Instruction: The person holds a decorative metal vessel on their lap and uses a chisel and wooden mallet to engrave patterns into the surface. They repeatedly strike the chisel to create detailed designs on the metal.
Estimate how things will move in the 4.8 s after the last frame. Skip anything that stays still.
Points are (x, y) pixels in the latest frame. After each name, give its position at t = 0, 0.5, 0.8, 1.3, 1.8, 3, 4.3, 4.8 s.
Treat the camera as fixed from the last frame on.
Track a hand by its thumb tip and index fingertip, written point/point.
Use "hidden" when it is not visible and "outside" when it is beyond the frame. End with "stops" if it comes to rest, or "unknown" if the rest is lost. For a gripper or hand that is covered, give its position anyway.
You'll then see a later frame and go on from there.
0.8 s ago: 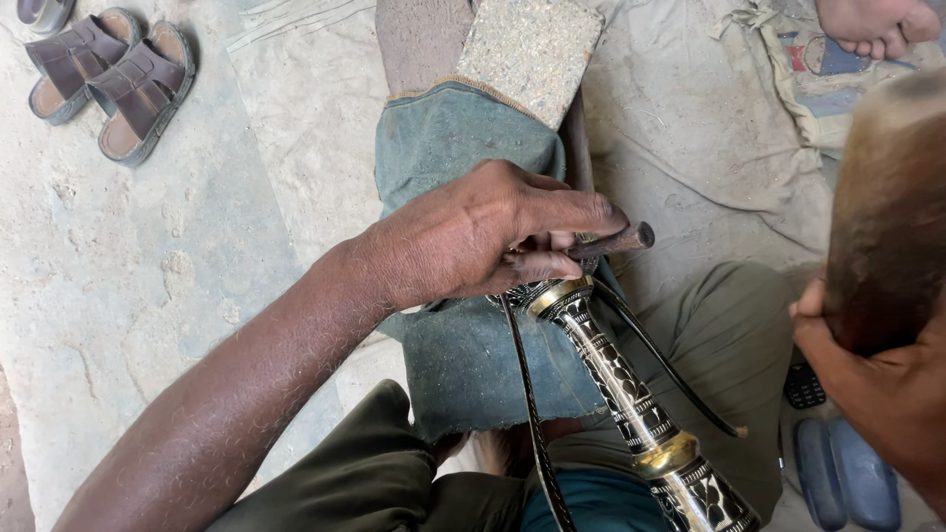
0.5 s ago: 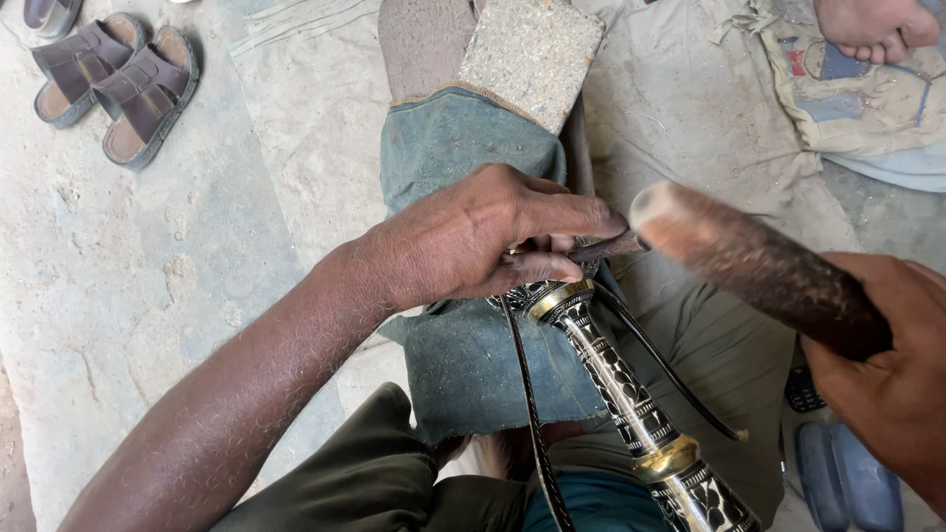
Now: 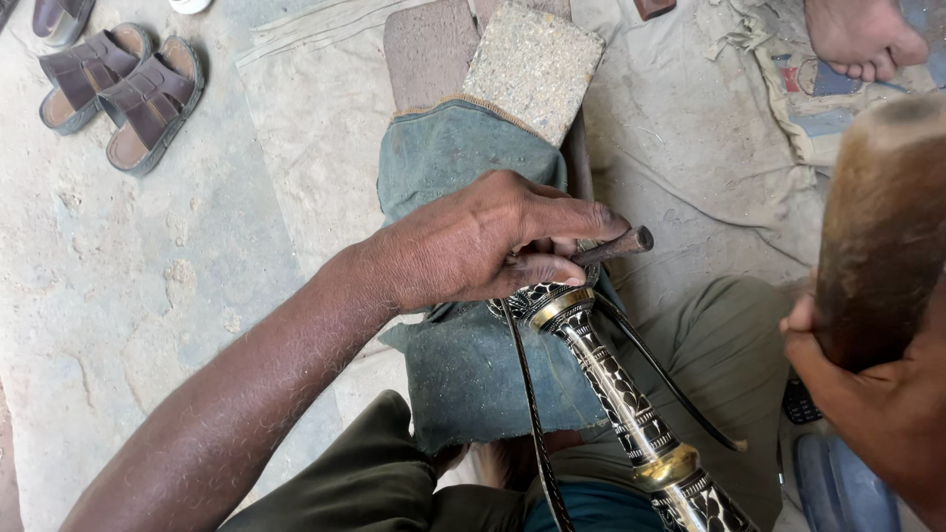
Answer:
dark metal chisel: (609, 248) (605, 246) (602, 243) (604, 240) (604, 243) (599, 233) (567, 189) (586, 223)
wooden mallet stick: (882, 233) (776, 267) (905, 214) (866, 231) (856, 228) (845, 213) (936, 357) (870, 203)
left hand: (589, 284)/(629, 233) (585, 282)/(622, 228) (583, 279)/(619, 222) (582, 279)/(618, 224) (579, 281)/(615, 228) (577, 272)/(611, 218) (563, 234)/(587, 167) (567, 262)/(597, 198)
right hand: (796, 339)/(815, 291) (794, 317)/(811, 272) (810, 325)/(820, 281) (806, 333)/(825, 306) (814, 331)/(845, 267) (806, 306)/(832, 237) (852, 313)/(873, 230) (792, 339)/(836, 251)

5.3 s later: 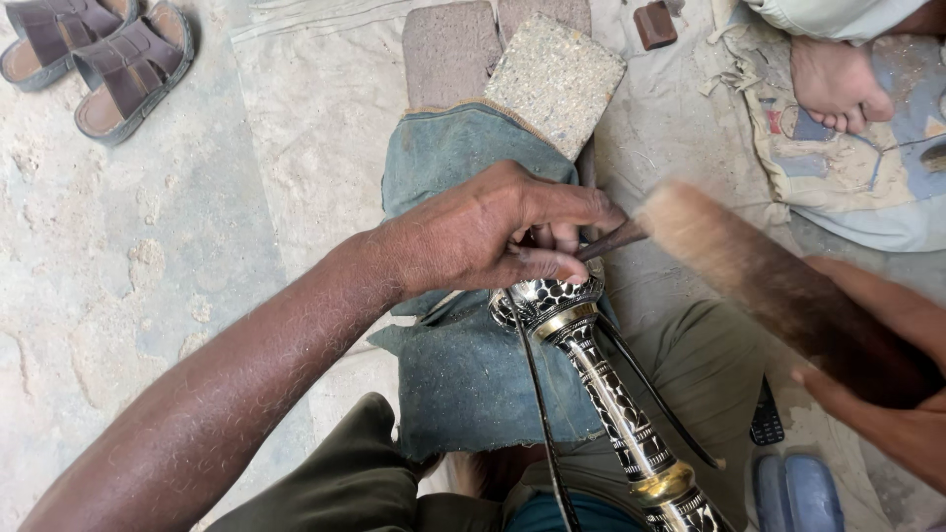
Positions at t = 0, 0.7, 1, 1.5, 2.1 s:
dark metal chisel: (608, 242) (601, 188) (417, 173) (463, 283) (491, 340)
wooden mallet stick: (791, 296) (898, 309) (759, 408) (698, 389) (669, 456)
left hand: (585, 278)/(621, 223) (580, 236)/(589, 199) (442, 213)/(436, 182) (475, 348)/(463, 315) (510, 378)/(504, 355)
right hand: (783, 355)/(816, 284) (786, 356)/(817, 324) (721, 416)/(740, 383) (681, 436)/(697, 372) (691, 400)/(637, 377)

